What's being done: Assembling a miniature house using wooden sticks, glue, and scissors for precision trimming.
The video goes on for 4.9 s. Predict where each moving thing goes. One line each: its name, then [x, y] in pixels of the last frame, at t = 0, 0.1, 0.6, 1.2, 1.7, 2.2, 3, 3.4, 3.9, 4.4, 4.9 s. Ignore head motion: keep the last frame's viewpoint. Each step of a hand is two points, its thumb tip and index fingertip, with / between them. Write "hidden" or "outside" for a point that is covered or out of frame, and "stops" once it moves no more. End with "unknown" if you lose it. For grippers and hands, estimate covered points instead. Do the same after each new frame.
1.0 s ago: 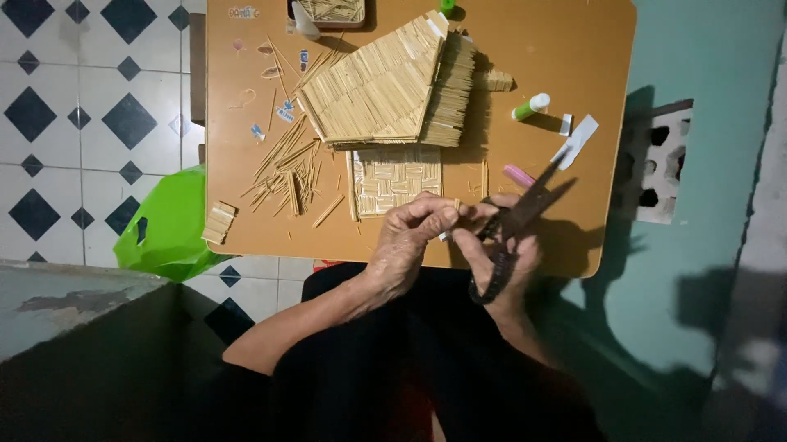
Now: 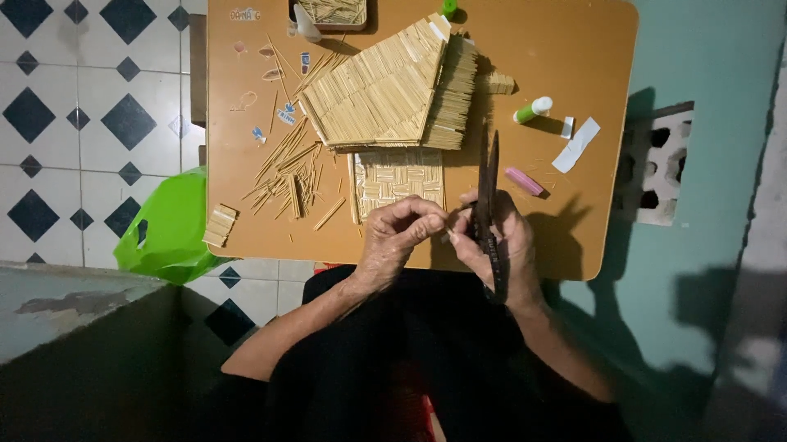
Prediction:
large black scissors: [486, 219] [483, 218] [471, 230] [463, 253] [452, 254] [446, 247] [449, 244] [456, 246] [472, 244] [520, 235] [479, 231]
thin wooden stick strip: [444, 226] [444, 226] [434, 234] [404, 209] [406, 210] [412, 214] [417, 212] [425, 214] [449, 214] [451, 215] [421, 241]
small white paper scrap: [448, 235] [449, 236] [480, 230] [517, 222] stops
left hand: [449, 220]/[450, 213] [450, 227]/[450, 212] [448, 244]/[443, 233] [418, 209]/[406, 209] [419, 209]/[407, 208] [424, 213]/[412, 212] [428, 212]/[418, 211] [436, 214]/[426, 211] [458, 216]/[451, 213] [457, 218]/[452, 213] [421, 243]/[420, 243]
right hand: [452, 235]/[463, 202] [451, 236]/[461, 203] [451, 233]/[454, 198] [429, 277]/[442, 235] [430, 275]/[443, 247] [422, 268]/[433, 240] [425, 262]/[435, 242] [433, 253]/[440, 249] [458, 250]/[463, 253] [476, 231]/[494, 214] [437, 238]/[448, 221]

